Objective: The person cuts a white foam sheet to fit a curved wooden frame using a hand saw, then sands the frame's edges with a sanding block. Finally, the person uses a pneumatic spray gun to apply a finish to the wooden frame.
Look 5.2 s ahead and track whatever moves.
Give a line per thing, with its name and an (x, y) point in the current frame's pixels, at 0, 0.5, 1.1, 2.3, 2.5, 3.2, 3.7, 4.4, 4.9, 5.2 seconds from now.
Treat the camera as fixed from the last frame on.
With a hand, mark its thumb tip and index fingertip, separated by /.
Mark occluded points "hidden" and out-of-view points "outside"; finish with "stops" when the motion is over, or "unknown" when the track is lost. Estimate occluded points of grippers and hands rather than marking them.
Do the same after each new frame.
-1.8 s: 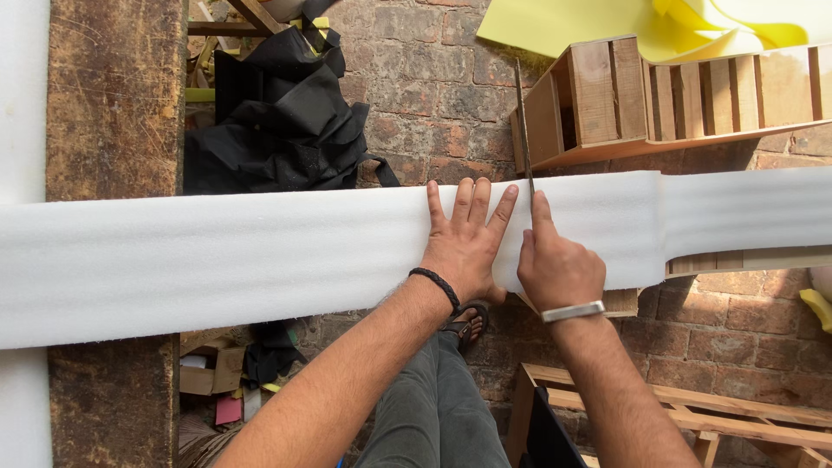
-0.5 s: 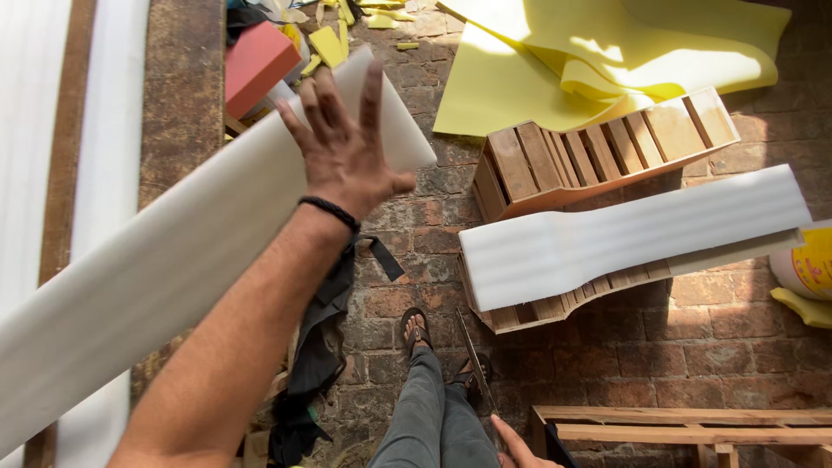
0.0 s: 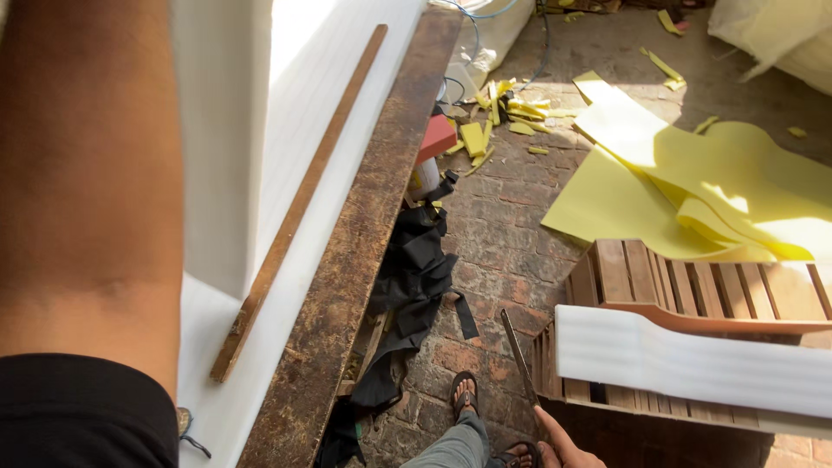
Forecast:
hand saw blade: (523, 367) (499, 298) (611, 325) (666, 321) (668, 306) (656, 272) (689, 285) (711, 315) (815, 373) outside
long white foam offcut: (218, 130) (212, 148) (206, 166) hidden hidden hidden hidden hidden hidden hidden
right hand: (543, 443)/(543, 406) (526, 364)/(531, 345) (593, 392)/(590, 386) (668, 386)/(664, 379) (659, 355)/(660, 357) (656, 301)/(651, 323) (681, 311)/(678, 327) (689, 344)/(680, 350) (786, 403)/(791, 410) outside

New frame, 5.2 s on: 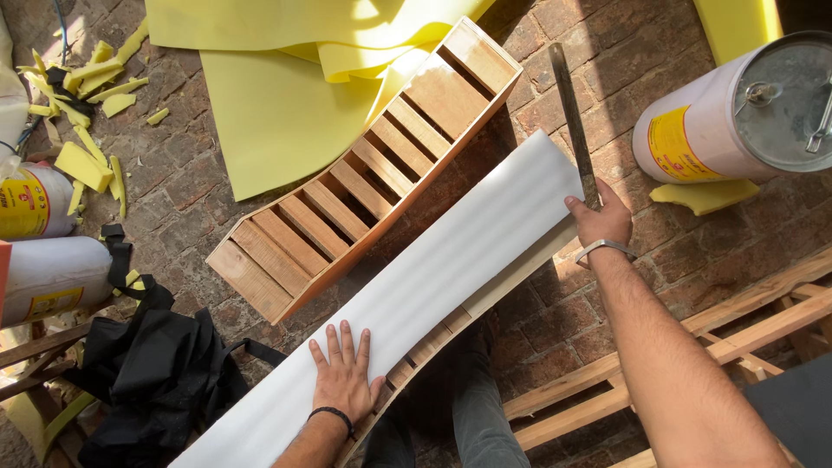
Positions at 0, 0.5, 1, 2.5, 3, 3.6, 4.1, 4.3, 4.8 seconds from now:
hand saw blade: (576, 130) (573, 126) (576, 125) (156, 385) (132, 447) (165, 428) (141, 440) (136, 431) (120, 437)
left hand: (384, 374)/(365, 329) (389, 368)/(370, 326) (396, 367)/(375, 326) (187, 434)/(161, 423) (189, 426)/(177, 404) (184, 426)/(184, 411) (181, 432)/(186, 413) (177, 432)/(183, 413) (176, 427)/(182, 410)
right hand: (567, 202)/(598, 180) (572, 187)/(602, 170) (575, 188)/(614, 166) (194, 428)/(186, 387) outside/(147, 453) outside/(181, 442) outside/(157, 440) (130, 458)/(155, 425) (108, 466)/(141, 436)

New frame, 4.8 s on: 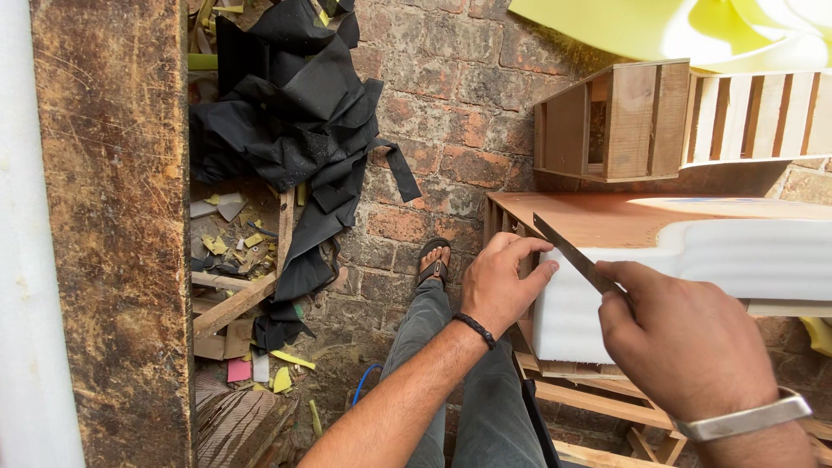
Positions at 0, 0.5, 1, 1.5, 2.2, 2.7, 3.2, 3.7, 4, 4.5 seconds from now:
hand saw blade: (578, 257) (568, 285) (566, 290) (569, 303) (548, 351) (541, 442) (595, 341) (570, 291) (568, 243) (560, 248)
left hand: (554, 268)/(547, 250) (552, 269)/(546, 254) (557, 280)/(550, 261) (554, 346)/(559, 311) (553, 348)/(558, 312) (552, 345)/(550, 307) (563, 265)/(556, 253) (557, 265)/(552, 257) (562, 258)/(556, 253) (564, 255)/(556, 250)
right hand: (609, 293)/(603, 275) (579, 367)/(593, 325) (551, 397)/(568, 371) (550, 398)/(568, 377) (530, 431)/(547, 416) outside (577, 440)/(606, 413) (571, 389)/(590, 352) (572, 323)/(581, 285) (568, 320)/(574, 283)

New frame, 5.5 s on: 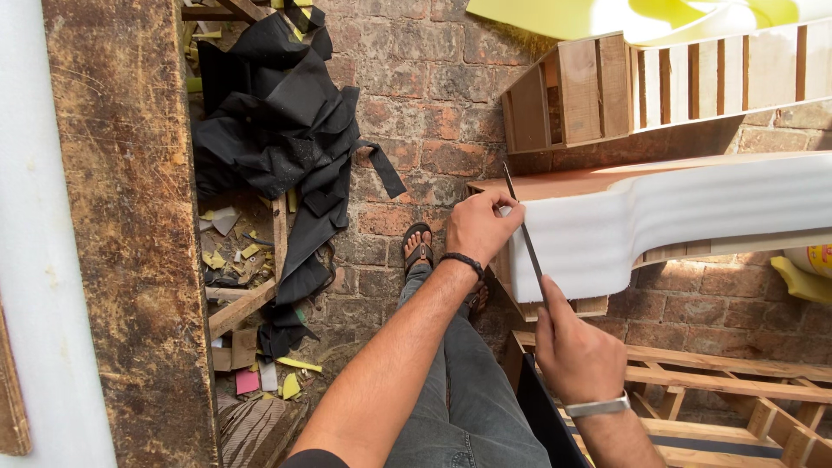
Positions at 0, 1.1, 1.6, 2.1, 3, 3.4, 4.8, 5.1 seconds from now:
hand saw blade: (525, 234) (522, 245) (519, 270) (540, 347) (599, 160) (613, 134) (730, 137) (720, 123)
small white foam sliver: hidden (509, 252) (496, 255) (500, 266) (421, 186) (404, 106) stops
left hand: (517, 213)/(510, 209) (502, 208)/(481, 188) (496, 205)/(471, 182) (497, 216)/(475, 195) (456, 213)/(435, 192) (530, 249)/(521, 237) (630, 177)/(632, 138) (628, 171)/(624, 140)
right hand: (540, 315)/(545, 278) (529, 332)/(537, 292) (528, 357)/(539, 318) (545, 432)/(555, 382) (583, 271)/(581, 265) (590, 232)/(587, 231) (642, 215)/(634, 214) (665, 177)/(654, 179)

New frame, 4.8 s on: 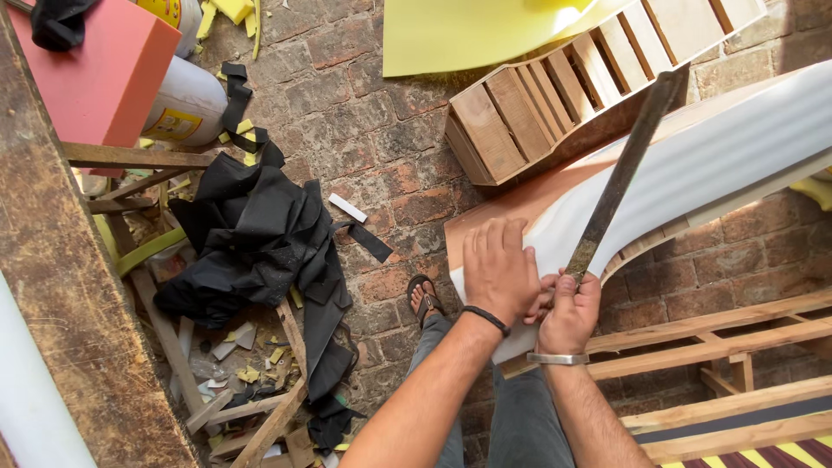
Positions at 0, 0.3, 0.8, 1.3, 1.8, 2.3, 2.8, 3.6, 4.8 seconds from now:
hand saw blade: (621, 178) (622, 150) (551, 150) (542, 144) (540, 141) (579, 185) (589, 178) (565, 177) (549, 184)
white foam padding strip: (663, 182) (663, 182) (663, 182) (663, 182) (663, 182) (663, 182) (663, 182) (663, 182) (648, 201)
curved slatted wooden frame: (657, 227) (657, 227) (657, 227) (657, 227) (657, 227) (657, 227) (657, 227) (657, 227) (631, 241)
left hand: (530, 257)/(515, 224) (530, 247)/(515, 219) (537, 257)/(525, 225) (526, 246)/(516, 221) (524, 257)/(513, 233) (522, 251)/(510, 225) (574, 298)/(570, 257) (576, 320)/(567, 250) (517, 330)/(528, 287)
right hand: (567, 278)/(562, 275) (589, 219)/(581, 221) (557, 211)/(556, 217) (545, 208)/(544, 217) (554, 218)/(552, 221) (573, 240)/(576, 241) (578, 236)/(570, 238) (567, 229)/(560, 231) (545, 267)/(542, 264)

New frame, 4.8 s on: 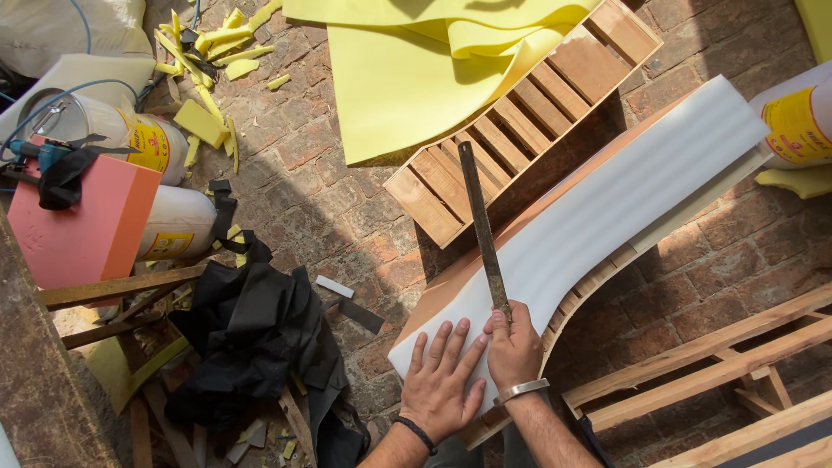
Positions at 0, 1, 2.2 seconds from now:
hand saw blade: (484, 231) (441, 279) (776, 30)
white foam padding strip: (578, 227) (569, 255) (806, 52)
curved slatted wooden frame: (591, 266) (585, 291) (715, 124)
left hand: (481, 380)/(481, 333) (464, 422)/(464, 422) (427, 251)/(417, 260)
right hand: (499, 310)/(498, 307) (502, 349)/(506, 344) (762, 145)/(762, 139)

